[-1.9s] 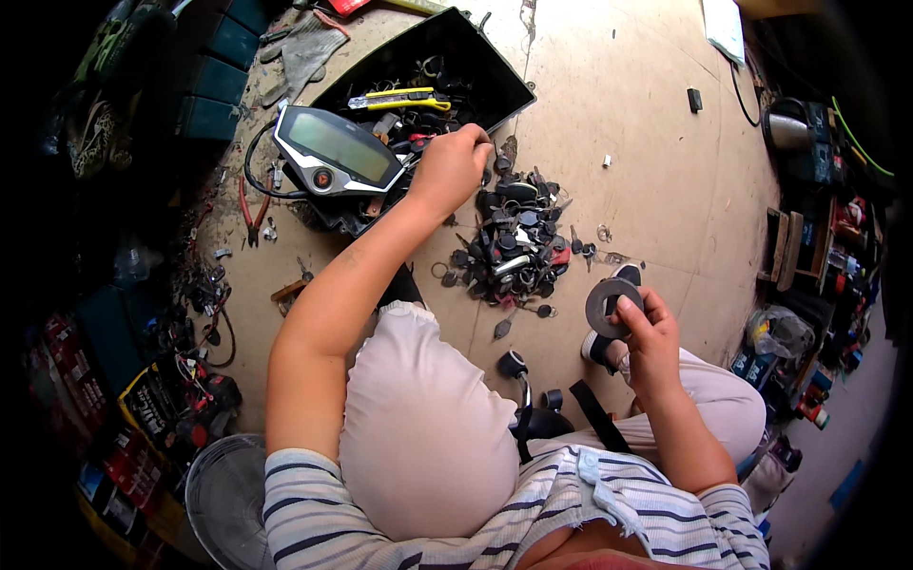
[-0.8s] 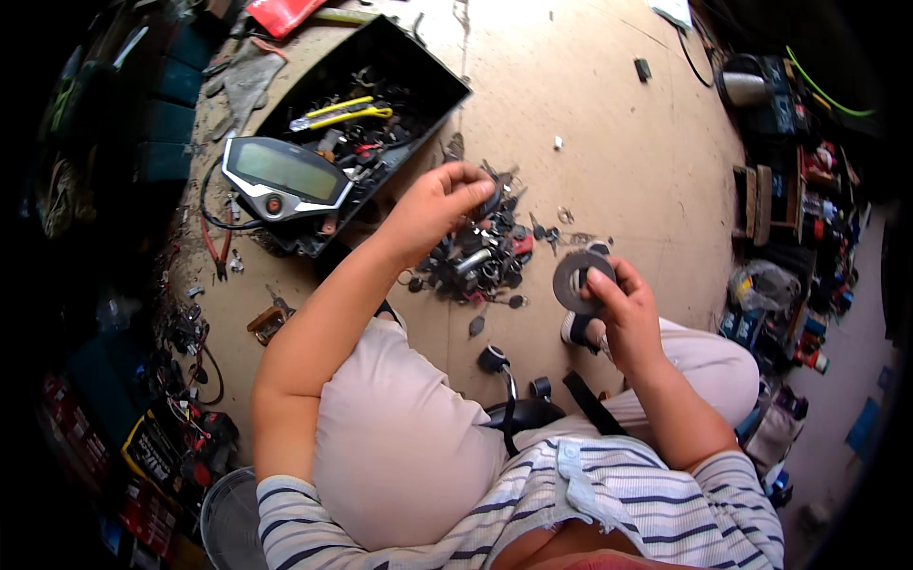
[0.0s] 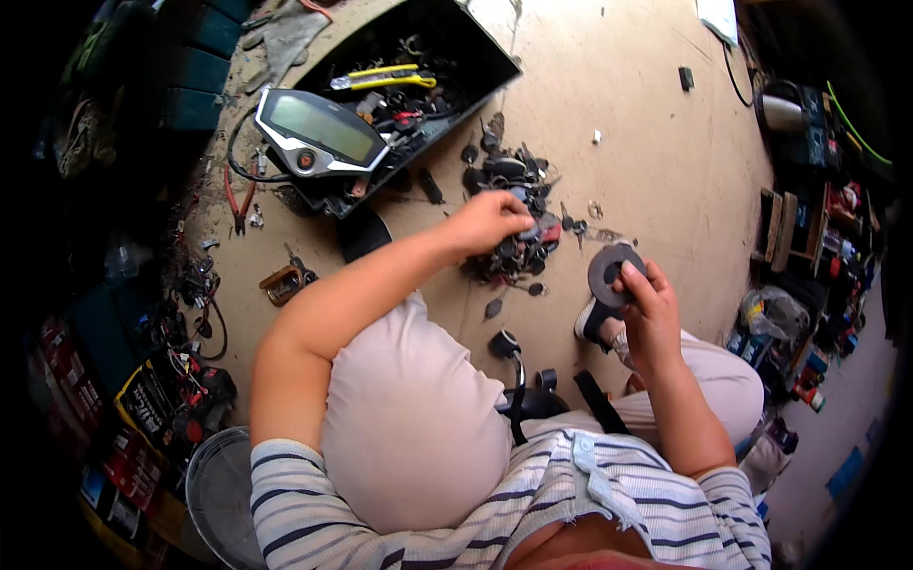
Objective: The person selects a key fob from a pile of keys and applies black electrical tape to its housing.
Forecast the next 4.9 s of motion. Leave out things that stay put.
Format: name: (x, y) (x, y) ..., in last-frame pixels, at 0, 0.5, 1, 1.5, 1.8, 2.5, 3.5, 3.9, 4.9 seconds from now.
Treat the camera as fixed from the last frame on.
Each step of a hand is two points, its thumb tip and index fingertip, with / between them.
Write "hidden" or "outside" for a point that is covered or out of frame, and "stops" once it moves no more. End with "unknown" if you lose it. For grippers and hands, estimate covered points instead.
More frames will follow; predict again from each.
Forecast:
dark gray flat ring: (615, 275) (575, 296) (564, 311) (560, 324) (559, 323) (561, 321) (602, 280) stops
black-headed keys on a ring: (529, 228) (550, 243) (513, 213) hidden hidden hidden hidden hidden hidden
left hand: (530, 222)/(530, 224) (562, 233)/(561, 226) (528, 225)/(521, 207) (510, 176)/(508, 173) (468, 105)/(468, 108) (441, 79)/(442, 69) (522, 244)/(527, 239) (501, 143)/(495, 142) (523, 149)/(522, 139)
right hand: (628, 266)/(624, 270) (584, 292)/(580, 288) (568, 310)/(566, 306) (562, 324)/(561, 319) (563, 324)/(563, 318) (568, 317)/(567, 314) (612, 273)/(609, 272) stops

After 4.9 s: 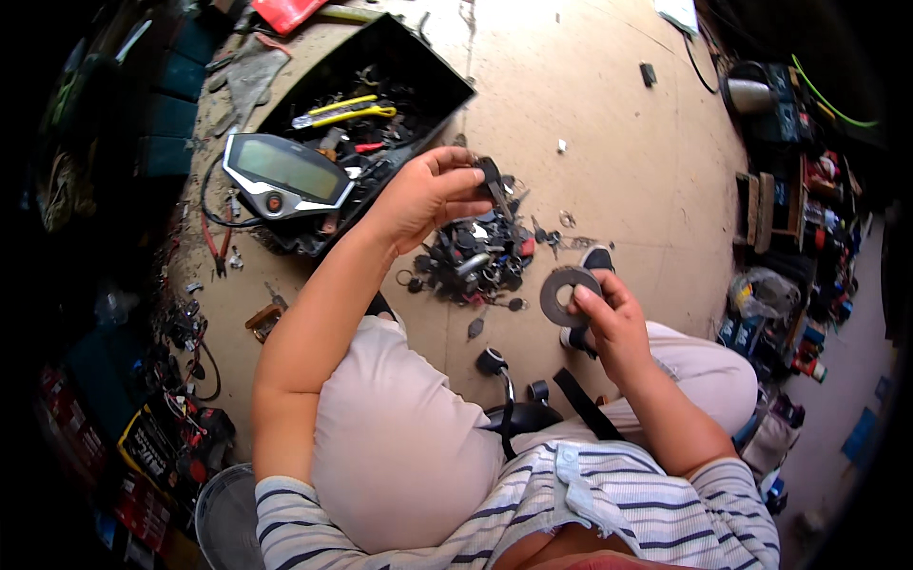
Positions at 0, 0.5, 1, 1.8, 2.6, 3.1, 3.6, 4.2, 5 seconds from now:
dark gray flat ring: (569, 296) (567, 293) (561, 298) (560, 313) (557, 310) (562, 309) (547, 315) (541, 309) (555, 297)
silver and black speedometer display: (285, 175) (285, 175) (285, 175) (285, 175) (298, 156) (172, 165) (210, 186) stops
pair of black-headed silver keys: (492, 185) (525, 252) (521, 246) hidden hidden hidden hidden hidden hidden
left hand: (479, 173)/(479, 161) (523, 239)/(519, 238) (526, 238)/(528, 243) (408, 156)/(398, 136) (282, 177)/(259, 174) (170, 199)/(169, 201) (195, 202)/(176, 216) (359, 189)/(353, 178) (509, 252)/(510, 245)
right hand: (582, 290)/(575, 288) (581, 284)/(576, 286) (574, 288)/(569, 292) (570, 304)/(568, 307) (567, 300)/(568, 302) (571, 300)/(570, 302) (556, 311)/(555, 307) (545, 306)/(547, 299) (565, 290)/(559, 288)

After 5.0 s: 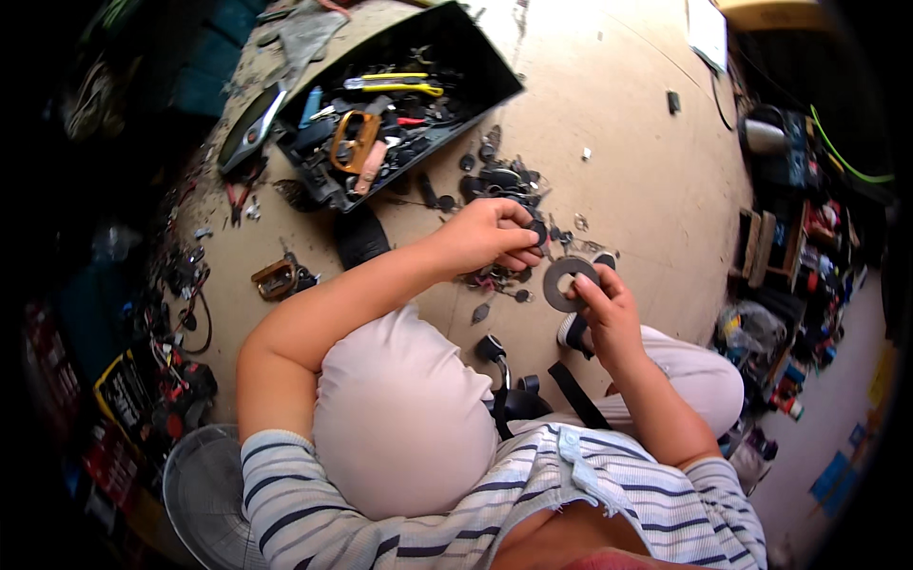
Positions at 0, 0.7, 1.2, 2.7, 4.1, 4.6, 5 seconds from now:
left hand: (537, 234)/(535, 230) (466, 158)/(462, 148) (384, 147)/(383, 142) (398, 153)/(404, 146) (516, 209)/(512, 202) (438, 124)/(441, 119) (410, 143)/(430, 132)

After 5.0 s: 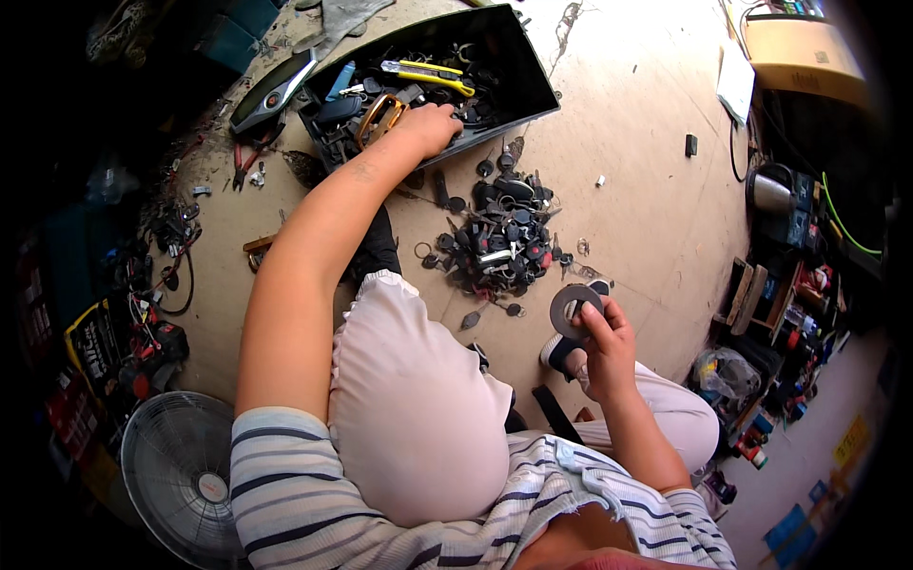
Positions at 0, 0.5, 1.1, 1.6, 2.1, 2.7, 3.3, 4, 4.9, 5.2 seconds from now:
dark gray flat ring: (576, 311) (579, 313) (579, 305) (579, 313) (575, 315) (578, 315) (582, 306) (567, 309) (562, 320) (548, 317)
black oval key fob: hidden (501, 121) (544, 239) (457, 100) hidden hidden hidden hidden hidden hidden
black key set: hidden hidden hidden hidden hidden hidden (543, 208) (548, 258) hidden hidden
left hand: (435, 138)/(457, 131) (494, 113)/(491, 111) (543, 232)/(535, 230) (450, 93)/(444, 95) (435, 140)/(447, 137) (455, 112)/(458, 99) (542, 208)/(537, 203) (550, 248)/(540, 246) (505, 159)/(500, 156) (428, 121)/(426, 119)
right hand: (589, 306)/(585, 305) (591, 309)/(587, 307) (592, 301)/(587, 301) (591, 307)/(587, 308) (587, 310)/(584, 308) (591, 311)/(587, 311) (596, 303)/(591, 301) (580, 307)/(574, 307) (573, 321)/(569, 318) (558, 319)/(559, 309)

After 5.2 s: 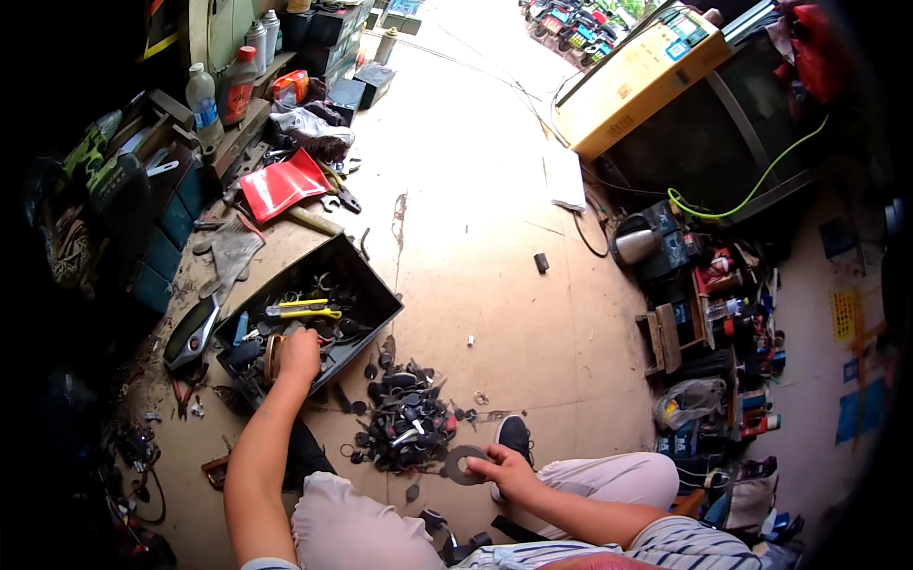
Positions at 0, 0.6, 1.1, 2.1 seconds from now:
dark gray flat ring: (465, 465) (462, 464) (467, 463) (490, 439)
left hand: (318, 343)/(316, 340) (326, 350)/(327, 347) (329, 345)/(326, 344) (432, 443)/(434, 438)
right hand: (470, 463)/(475, 455) (465, 461)/(462, 460) (472, 459)/(471, 458) (497, 432)/(494, 434)

